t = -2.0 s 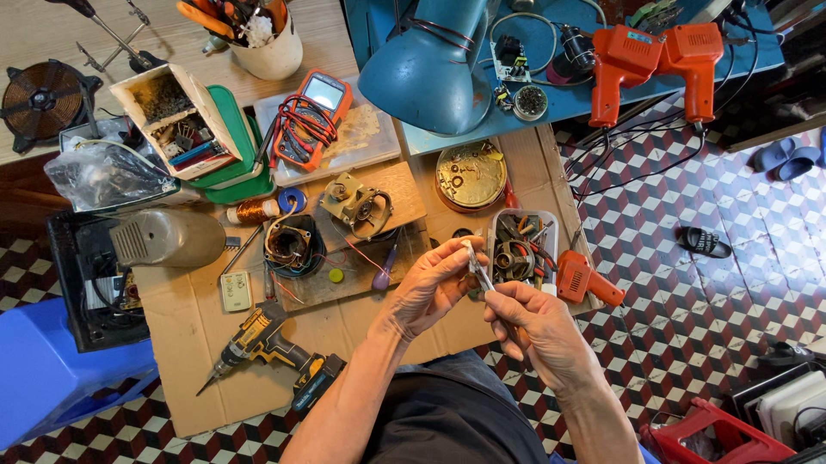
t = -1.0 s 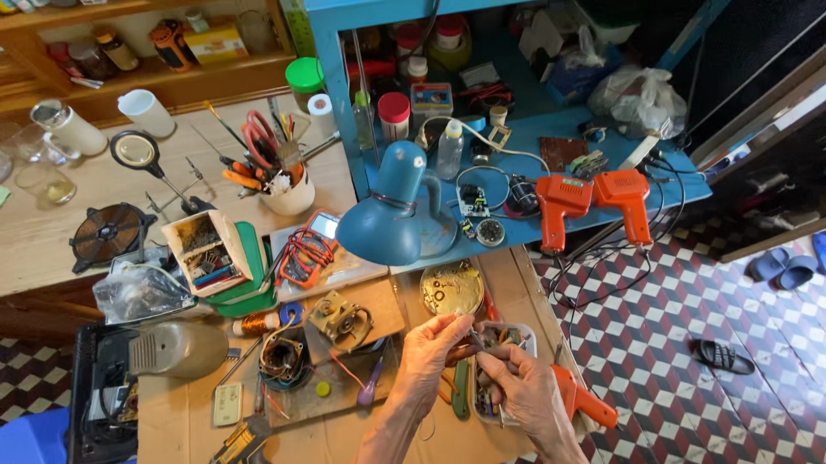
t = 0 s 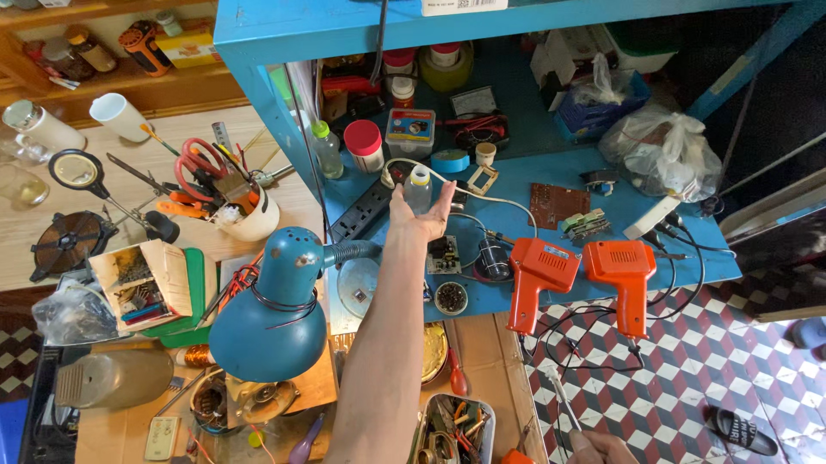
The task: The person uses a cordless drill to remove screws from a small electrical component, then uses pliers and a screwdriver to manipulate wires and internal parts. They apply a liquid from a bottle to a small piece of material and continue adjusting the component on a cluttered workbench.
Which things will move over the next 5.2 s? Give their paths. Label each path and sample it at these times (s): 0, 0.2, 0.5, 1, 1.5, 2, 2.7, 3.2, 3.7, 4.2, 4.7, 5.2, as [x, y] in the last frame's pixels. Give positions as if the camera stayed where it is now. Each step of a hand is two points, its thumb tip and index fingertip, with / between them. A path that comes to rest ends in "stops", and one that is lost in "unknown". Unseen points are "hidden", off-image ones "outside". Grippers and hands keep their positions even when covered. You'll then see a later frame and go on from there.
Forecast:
metal tweezers: [568, 407] [571, 385] [588, 355] [488, 405] [429, 423] [409, 422] [413, 420] [420, 411] [420, 411] [424, 407] [431, 398] [469, 293]
small white cotton wad: [550, 371] [552, 350] [551, 319] [456, 383] [404, 405] hidden hidden hidden hidden hidden hidden [458, 288]
clear plastic bottle with yellow neck ring: [417, 189] [429, 189] [467, 246] [385, 370] [325, 396] [308, 416] [314, 412] [314, 411] [319, 405] [327, 399] [345, 386] [423, 262]
left hand: [395, 186]/[437, 192] [413, 176]/[440, 173] [448, 227]/[479, 233] [401, 343]/[431, 346] [354, 370]/[389, 362] [341, 391]/[386, 372] [328, 384]/[374, 366] [325, 388]/[369, 360] [328, 385]/[371, 361] [329, 383]/[372, 362] [349, 369]/[384, 359] [411, 251]/[444, 259]
right hand: [581, 432]/[584, 437] [585, 412]/[587, 416] [595, 383]/[602, 390] [511, 440]/[520, 434] [446, 448]/[464, 459] [403, 432]/[423, 441] [411, 438]/[434, 445] [420, 429]/[441, 436] [420, 429]/[440, 434] [425, 421]/[445, 424] [435, 413]/[456, 418] [492, 307]/[502, 310]

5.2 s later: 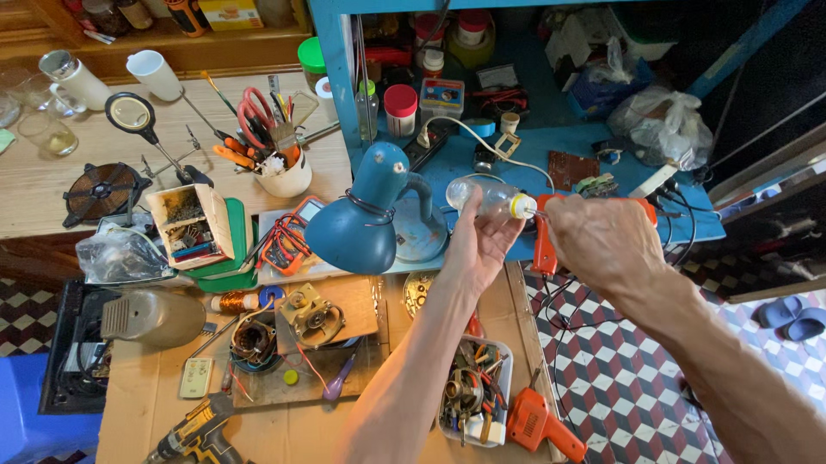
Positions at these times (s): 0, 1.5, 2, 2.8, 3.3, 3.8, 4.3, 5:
metal tweezers: [539, 214] [523, 137] [510, 273] [356, 324] [357, 324] [351, 320] stops
small white cotton wad: [530, 210] [498, 125] [487, 252] [340, 310] stops
clear plastic bottle with yellow neck ring: [488, 198] [458, 149] [458, 149] hidden hidden hidden hidden hidden
metal motor housing with gearbox: [312, 316] [312, 316] [312, 316] [335, 302] stops
left hand: [472, 193]/[496, 204] [437, 172]/[483, 166] [443, 327]/[453, 329] [336, 296]/[322, 269] stops
right hand: [561, 223]/[568, 226] [538, 143]/[544, 148] [521, 286]/[521, 288] [360, 331]/[372, 336] [360, 331]/[370, 334] [356, 327]/[368, 334] [357, 330]/[355, 340] [354, 319]/[355, 318]

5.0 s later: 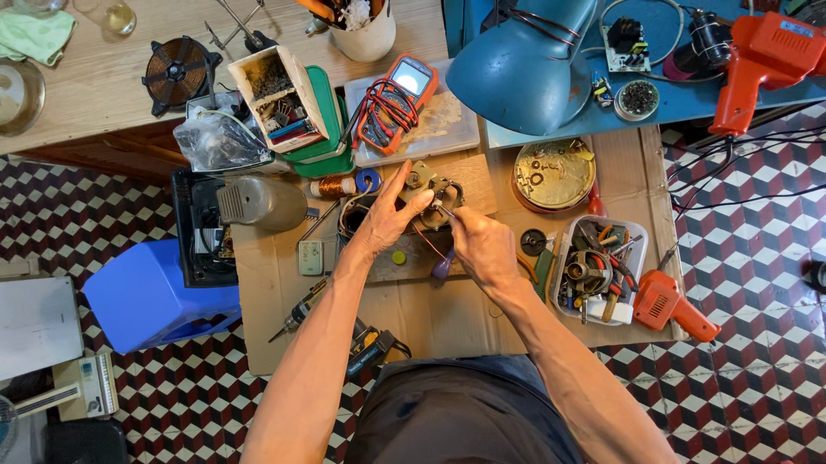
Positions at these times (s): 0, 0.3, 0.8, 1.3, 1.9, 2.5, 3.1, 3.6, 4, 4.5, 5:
metal tweezers: [447, 213] [452, 224] [455, 220] [444, 211] [447, 209] [447, 207] [445, 214] [444, 211] [454, 224] [444, 209] [474, 227]
small white cotton wad: [436, 204] [438, 204] [440, 202] [436, 201] [438, 202] [437, 204] [436, 205] [438, 205] [438, 207] [436, 203] [466, 216]
right hand: [454, 219]/[455, 216] [457, 220]/[449, 225] [456, 227]/[460, 214] [453, 216]/[448, 222] [454, 218]/[460, 222] [450, 218]/[455, 211] [447, 216]/[451, 214] [450, 212]/[446, 227] [449, 212]/[443, 225] [452, 215]/[456, 220] [485, 239]/[475, 245]

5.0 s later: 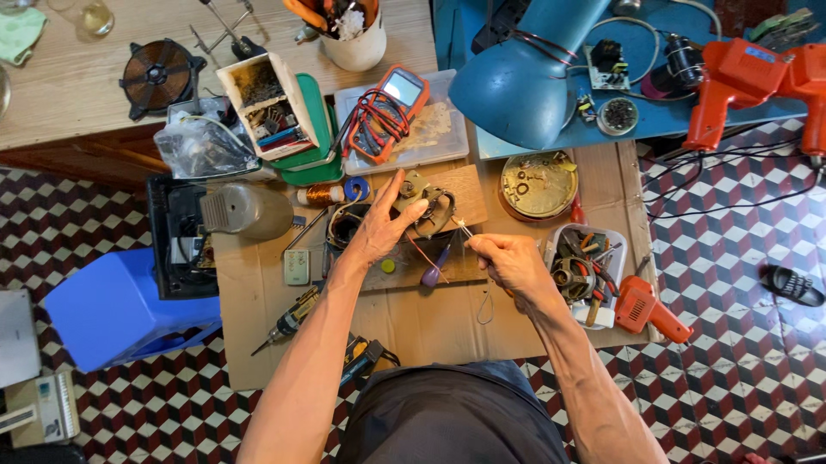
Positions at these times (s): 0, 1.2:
metal tweezers: [467, 233] [563, 213]
left hand: [422, 205]/[398, 171] [542, 234]/[541, 238]
right hand: [478, 245]/[469, 251] [562, 217]/[566, 217]

